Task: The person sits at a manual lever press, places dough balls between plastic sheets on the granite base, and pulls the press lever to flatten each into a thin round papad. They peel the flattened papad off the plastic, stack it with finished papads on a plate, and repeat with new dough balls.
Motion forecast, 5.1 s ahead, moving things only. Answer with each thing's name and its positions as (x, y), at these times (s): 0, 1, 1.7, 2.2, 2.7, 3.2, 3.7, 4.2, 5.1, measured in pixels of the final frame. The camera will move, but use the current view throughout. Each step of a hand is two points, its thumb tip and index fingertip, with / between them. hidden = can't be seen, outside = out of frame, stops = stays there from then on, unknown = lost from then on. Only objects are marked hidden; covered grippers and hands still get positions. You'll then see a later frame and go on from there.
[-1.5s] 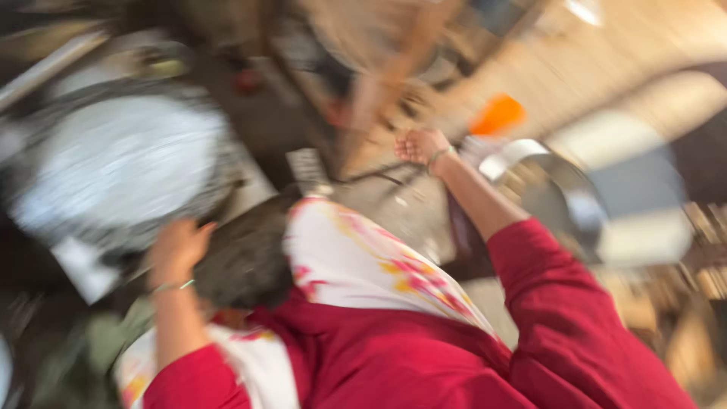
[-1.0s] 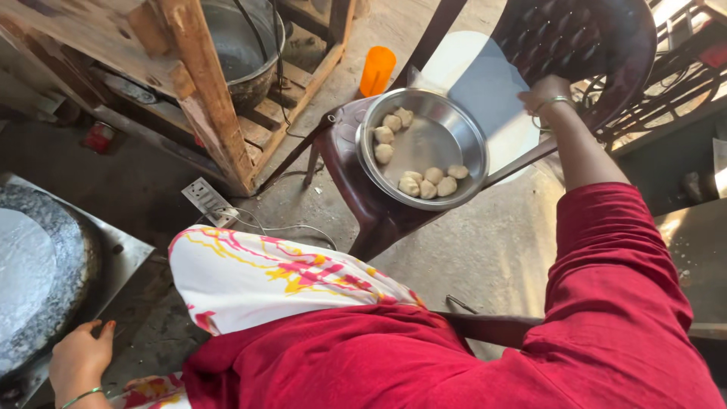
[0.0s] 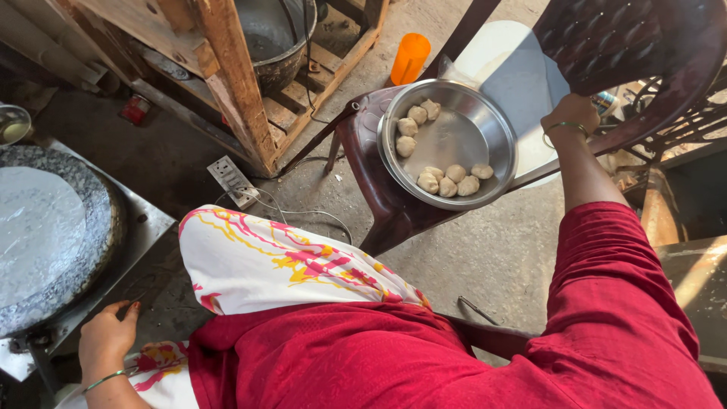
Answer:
round translucent plastic sheet: (513, 93) (510, 76) (514, 93) (518, 57) (499, 40) (365, 57) (275, 115) (195, 139) (40, 311)
stack of round plastic sheets: (517, 108) (517, 108) (517, 108) (517, 108) (517, 108) (517, 108) (517, 108) (517, 108) (508, 94)
left hand: (137, 303)/(125, 302) (142, 310)/(128, 310) (142, 309)/(133, 310) (138, 296)/(125, 291) (206, 237)/(187, 218) (338, 163)/(325, 114) (228, 169)/(234, 161) (168, 206)/(159, 192) (28, 349)/(26, 340)
right hand: (551, 120)/(567, 115) (533, 63)/(548, 42) (480, 97)/(482, 98) (574, 32)/(563, 39) outside/(533, 11) (408, 17)/(378, 11) (325, 166)/(302, 112) (369, 143)/(379, 137) (542, 54)/(542, 49)

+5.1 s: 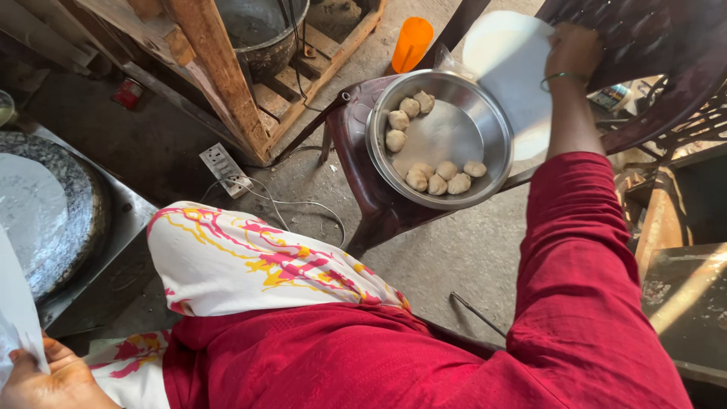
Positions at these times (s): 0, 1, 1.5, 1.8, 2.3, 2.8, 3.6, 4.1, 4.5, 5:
round translucent plastic sheet: (14, 301) outside outside outside outside outside outside outside outside outside
piece of pale dough: (424, 102) (449, 94) (276, 104) (82, 201) (31, 213) outside outside outside outside outside
left hand: (3, 340)/(2, 329) (14, 368)/(4, 359) outside outside outside outside outside outside outside outside
right hand: (553, 38)/(554, 32) (462, 82)/(458, 81) (297, 80)/(290, 89) (68, 186)/(96, 197) outside outside/(2, 220) outside outside outside outside

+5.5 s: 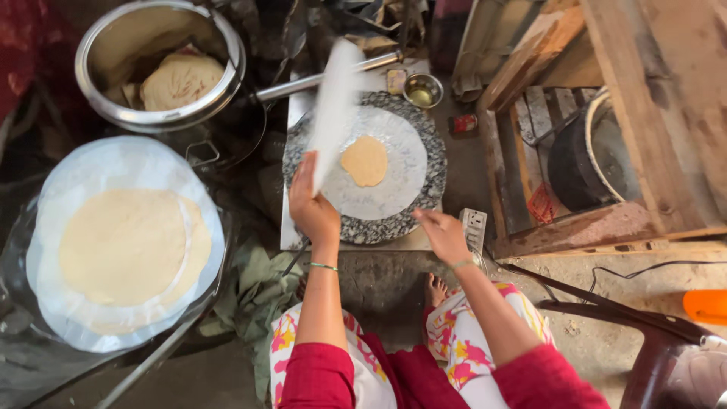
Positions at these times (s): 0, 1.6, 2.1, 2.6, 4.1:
round translucent plastic sheet: (333, 114) (366, 159) stops
press lever frame with steel rollers: (327, 76) (327, 76) outside outside (351, 152)
left hand: (317, 192)/(316, 160) (383, 146)/(363, 111) outside outside (375, 309)/(365, 295)
right hand: (417, 214)/(416, 212) (385, 198)/(381, 200) (393, 190)/(388, 193) (392, 192)/(386, 193) (619, 299)/(624, 298)

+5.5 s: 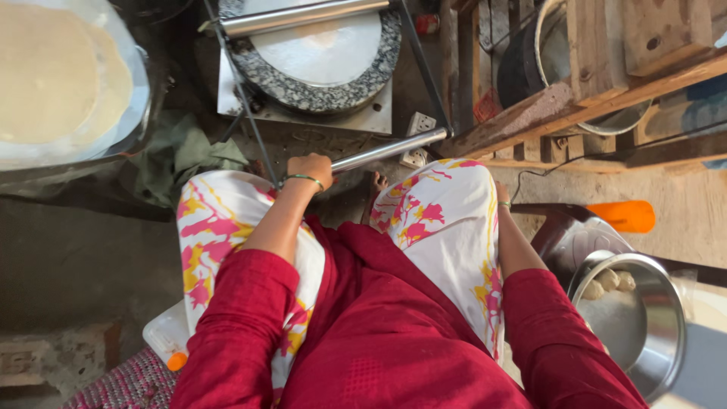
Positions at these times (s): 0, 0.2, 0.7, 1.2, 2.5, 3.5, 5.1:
left hand: (335, 178)/(325, 171) (339, 176)/(328, 167) (342, 171)/(329, 165) (344, 170)/(324, 163) (337, 170)/(314, 161) (337, 166)/(316, 159) unknown
right hand: (473, 172)/(477, 169) (469, 173)/(473, 171) (469, 186)/(475, 187) (468, 191)/(470, 193) (459, 205)/(460, 206) (543, 200)/(543, 202) (336, 74)/(352, 56)

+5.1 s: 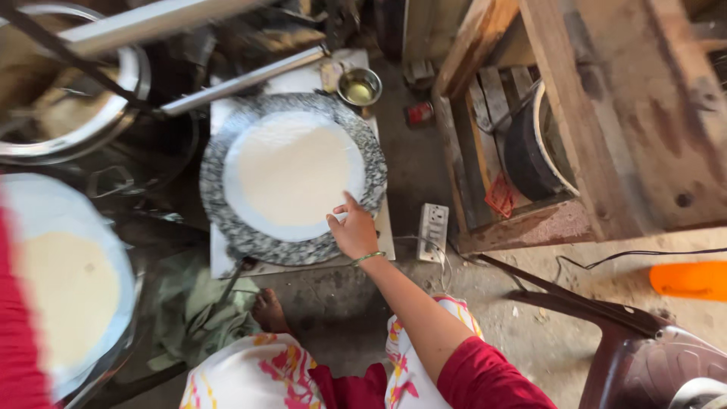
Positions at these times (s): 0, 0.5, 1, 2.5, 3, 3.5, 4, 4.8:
round translucent plastic sheet: (294, 174) (292, 181) (293, 180) (283, 174) (265, 176) (265, 169) (297, 150) (430, 123)
round translucent plastic sheet: (294, 176) (294, 176) (294, 176) (294, 176) (294, 176) (253, 178) (250, 181) (269, 200)
piece of pale dough: (295, 174) (295, 174) (295, 174) (295, 174) (281, 172) (266, 176) (260, 176) (277, 195)
press lever frame with steel rollers: hidden hidden (120, 67) (224, 89) stops
right hand: (327, 216)/(342, 191) (346, 211)/(364, 205) (342, 206)/(351, 205) (327, 203)/(327, 197) (299, 218)/(295, 214) (269, 247)/(268, 236) (336, 178)/(337, 178) (460, 150)/(461, 140)

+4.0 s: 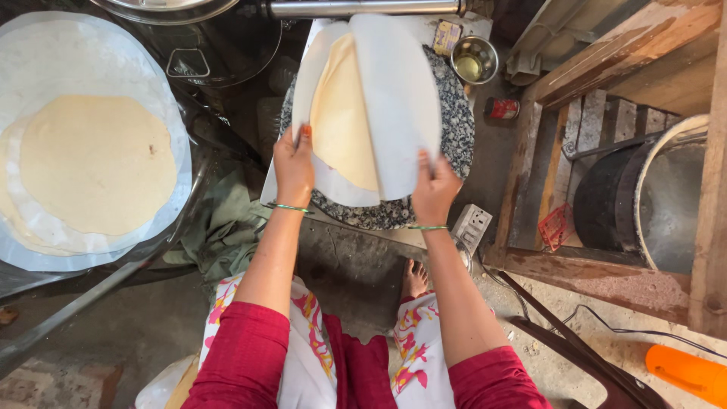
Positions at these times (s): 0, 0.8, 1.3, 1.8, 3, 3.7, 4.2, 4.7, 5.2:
round translucent plastic sheet: (398, 105) (545, 130) (487, 114) (451, 126) stops
round translucent plastic sheet: (338, 119) (342, 145) stops
piece of pale dough: (341, 116) (345, 141) stops
left hand: (309, 127)/(316, 125) (288, 148)/(263, 139) (295, 134)/(284, 132) (287, 131)/(281, 133) (267, 132)/(276, 114) (301, 139)/(306, 103) (325, 148)/(304, 106) (325, 151)/(303, 102) (309, 145)/(271, 102)
right hand: (423, 151)/(421, 149) (560, 170)/(564, 160) (520, 159)/(512, 149) (502, 165)/(492, 154) stops

